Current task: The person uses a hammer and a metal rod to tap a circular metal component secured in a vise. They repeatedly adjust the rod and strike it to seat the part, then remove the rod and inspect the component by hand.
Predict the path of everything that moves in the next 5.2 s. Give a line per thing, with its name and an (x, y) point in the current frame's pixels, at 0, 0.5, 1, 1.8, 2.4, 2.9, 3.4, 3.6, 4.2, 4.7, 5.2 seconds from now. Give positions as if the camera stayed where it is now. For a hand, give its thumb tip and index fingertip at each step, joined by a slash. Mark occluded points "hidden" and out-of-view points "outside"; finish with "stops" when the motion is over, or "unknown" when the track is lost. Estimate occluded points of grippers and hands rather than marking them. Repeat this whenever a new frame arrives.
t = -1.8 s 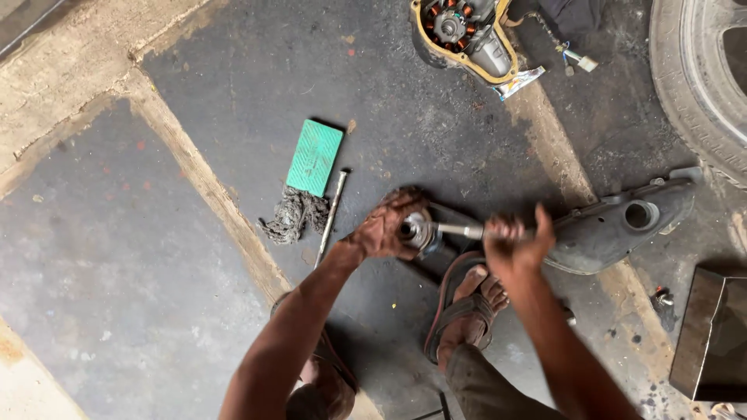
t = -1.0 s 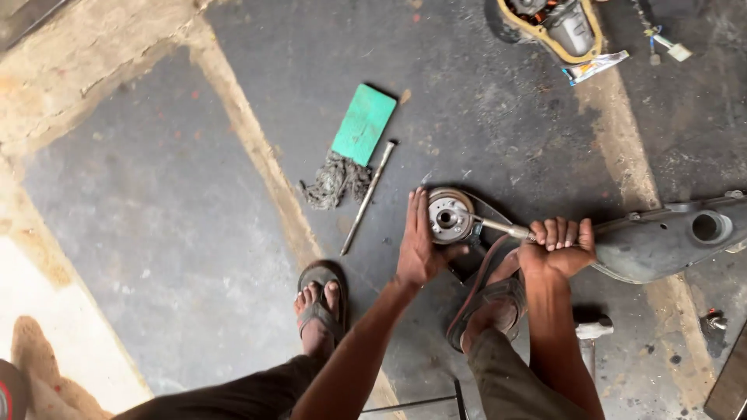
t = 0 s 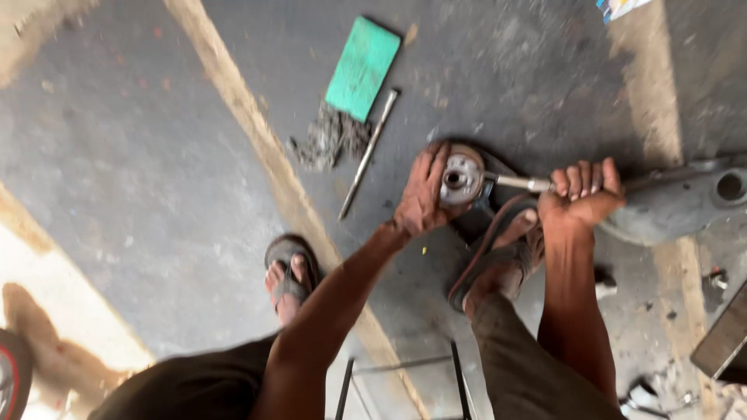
thick steel socket rod: (537, 184) (539, 182) (542, 180) (538, 178) (536, 171) (531, 159) (545, 195) (564, 216) (586, 248) (540, 197) (504, 192)
allen key: (484, 175) (482, 177) (483, 175) (481, 176) (479, 176) (467, 167) (476, 180) (485, 188) (511, 212) (495, 207) (478, 202)
left hand: (469, 210)/(446, 147) (467, 210)/(450, 148) (466, 211)/(452, 148) (459, 209)/(462, 145) (457, 213)/(453, 162) (455, 209)/(447, 157) (459, 187)/(470, 174) (442, 194)/(451, 196) (478, 233)/(492, 210) (470, 232)/(494, 203) (475, 208)/(473, 207)
right hand: (610, 165)/(600, 196) (612, 152)/(603, 185) (612, 146)/(605, 179) (608, 145)/(602, 179) (603, 128)/(602, 163) (593, 118)/(592, 151) (579, 190)/(579, 189) (596, 218)/(592, 217) (617, 269)/(609, 259) (516, 239)/(517, 225) (491, 220)/(488, 213)

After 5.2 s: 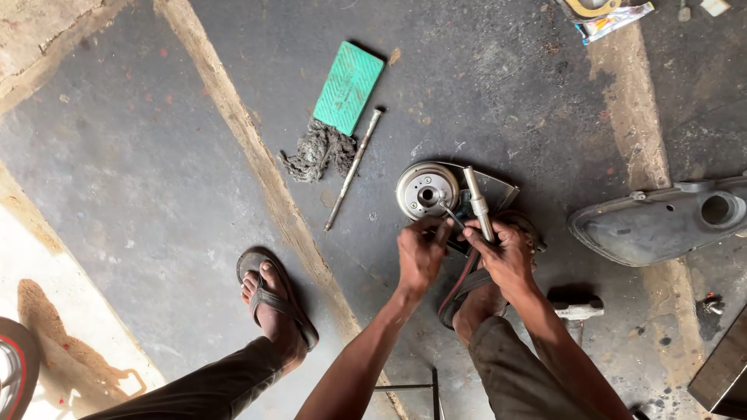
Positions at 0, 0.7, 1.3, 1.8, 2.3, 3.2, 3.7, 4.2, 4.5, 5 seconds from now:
thick steel socket rod: (480, 207) (488, 201) (488, 198) (483, 205) (485, 204) (484, 227) (506, 269) (512, 260) (507, 268) (493, 257)
allen key: (452, 215) (447, 208) (449, 206) (446, 205) (447, 204) (449, 207) (462, 219) (481, 223) (480, 234) (464, 202)
left hand: (448, 220)/(447, 220) (460, 212)/(474, 222) (459, 210)/(473, 219) (455, 210)/(463, 223) (456, 210)/(464, 222) (464, 220)/(473, 232) (466, 217)/(476, 221) (475, 211)/(481, 211) (475, 217)/(481, 216) (467, 215)/(467, 211)
right hand: (466, 233)/(465, 227) (472, 230)/(472, 225) (474, 230)/(473, 223) (470, 239)/(467, 229) (477, 231)/(474, 233) (467, 208)/(463, 205) (515, 283)/(519, 288) (522, 277)/(529, 289) (522, 288)/(529, 300) (497, 270)/(492, 288)

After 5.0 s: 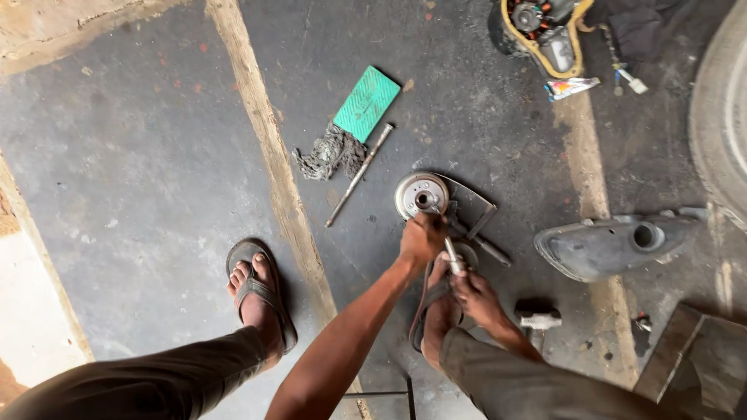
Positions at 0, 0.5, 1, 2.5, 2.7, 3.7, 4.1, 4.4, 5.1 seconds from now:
round metal flywheel in strap clamp holder: (421, 197) (414, 179) (417, 187) (419, 199) (419, 201) (439, 171) stops
thick steel socket rod: (455, 261) (446, 243) (463, 260) (492, 259) (498, 263) (491, 238) (471, 231) (476, 230) (481, 225)
allen key: (437, 212) (430, 226) (437, 244) (460, 242) (469, 242) (447, 225) (436, 216) (442, 215) (444, 221)
left hand: (439, 222)/(438, 221) (426, 176)/(432, 170) (428, 195)/(437, 184) (410, 239)/(429, 186) (415, 238)/(432, 183) (446, 226)/(465, 191) (479, 295)/(480, 284) (499, 240)/(506, 206) (512, 252)/(504, 238)
right hand: (459, 272)/(453, 290) (447, 273)/(464, 292) (463, 278)/(484, 294) (495, 276)/(513, 290) (499, 275)/(523, 286) (492, 251)/(508, 258) (476, 248)/(488, 250) (480, 246)/(487, 244) (490, 235)/(493, 222)

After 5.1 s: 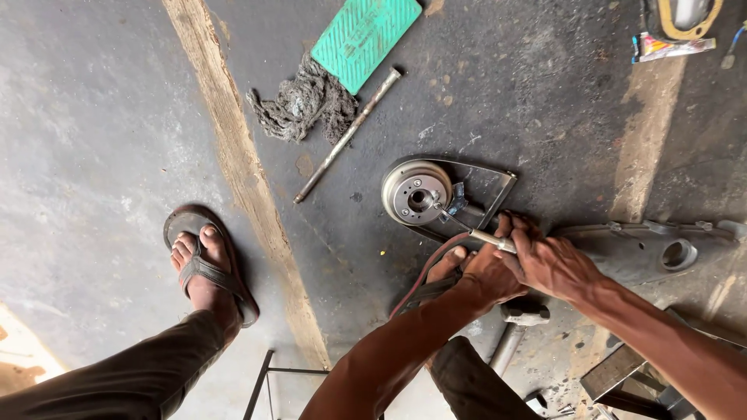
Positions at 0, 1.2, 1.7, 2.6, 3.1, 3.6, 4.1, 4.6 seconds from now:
round metal flywheel in strap clamp holder: (418, 194) (418, 194) (418, 194) (418, 194) (418, 194) (418, 194) (418, 194) (484, 200)
thick steel socket rod: (500, 243) (536, 238) (534, 258) (564, 275) stops
grey cotton rag: (303, 103) (314, 113) (309, 113) (333, 142) (333, 135) (340, 146) stops
left hand: (528, 273)/(522, 252) (282, 167)/(285, 122) (257, 157)/(266, 129) (342, 213)/(355, 206) (335, 205)/(348, 193) (349, 217)/(369, 190) (442, 239)/(430, 183) (473, 231)/(492, 144)
right hand: (507, 251)/(513, 230) (523, 249)/(533, 248) (526, 260)/(538, 245) (355, 220)/(359, 190) (354, 212)/(350, 191) (379, 216)/(382, 209) (530, 218)/(524, 209) (509, 270)/(523, 257)

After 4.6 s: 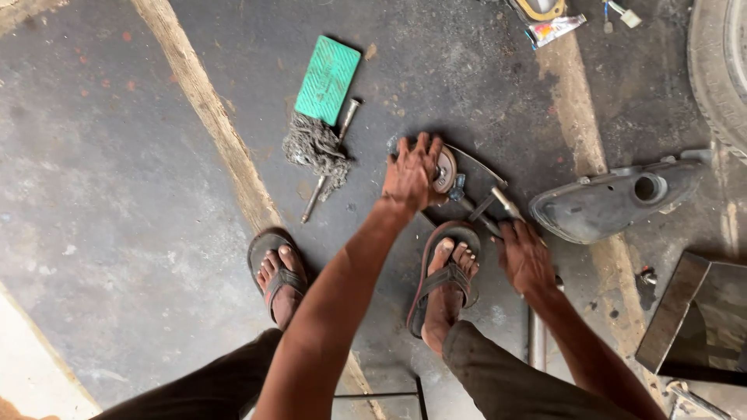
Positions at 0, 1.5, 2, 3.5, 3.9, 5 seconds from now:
round metal flywheel in strap clamp holder: (437, 169) (408, 149) (419, 191) (435, 192) (438, 186) (429, 188)
left hand: (444, 203)/(435, 129) (369, 145)/(386, 123) (365, 187)/(407, 179) (369, 191)/(418, 168) (375, 182)/(416, 159) (357, 167)/(419, 164)
right hand: (496, 238)/(505, 224) (463, 240)/(464, 234) (476, 266)/(486, 254) (480, 273)/(494, 256) (480, 270)/(496, 257) (482, 278)/(498, 263)

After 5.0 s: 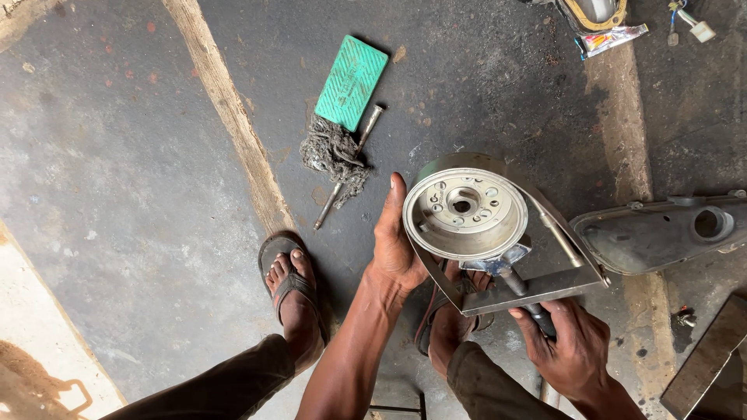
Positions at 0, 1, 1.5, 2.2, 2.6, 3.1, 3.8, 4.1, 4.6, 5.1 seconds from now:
round metal flywheel in strap clamp holder: (466, 212) (479, 200) (453, 173) (462, 134) (512, 116) (459, 110) (588, 190) (624, 241) (636, 236) (637, 229)
left hand: (389, 182)/(456, 183) (403, 179)/(463, 181) (412, 170)/(438, 170) (438, 220)/(449, 221) (427, 183)/(476, 181) (423, 173)/(432, 200) (479, 237)/(479, 229) (524, 264)/(509, 267) (526, 261)/(514, 268) (525, 262)/(508, 259)
right hand: (515, 313)/(535, 299) (518, 309)/(538, 295) (503, 268)/(507, 262) (468, 232)/(465, 225) (511, 254)/(524, 223) outside outside outside (741, 371)/(672, 277) (651, 324)/(652, 242)

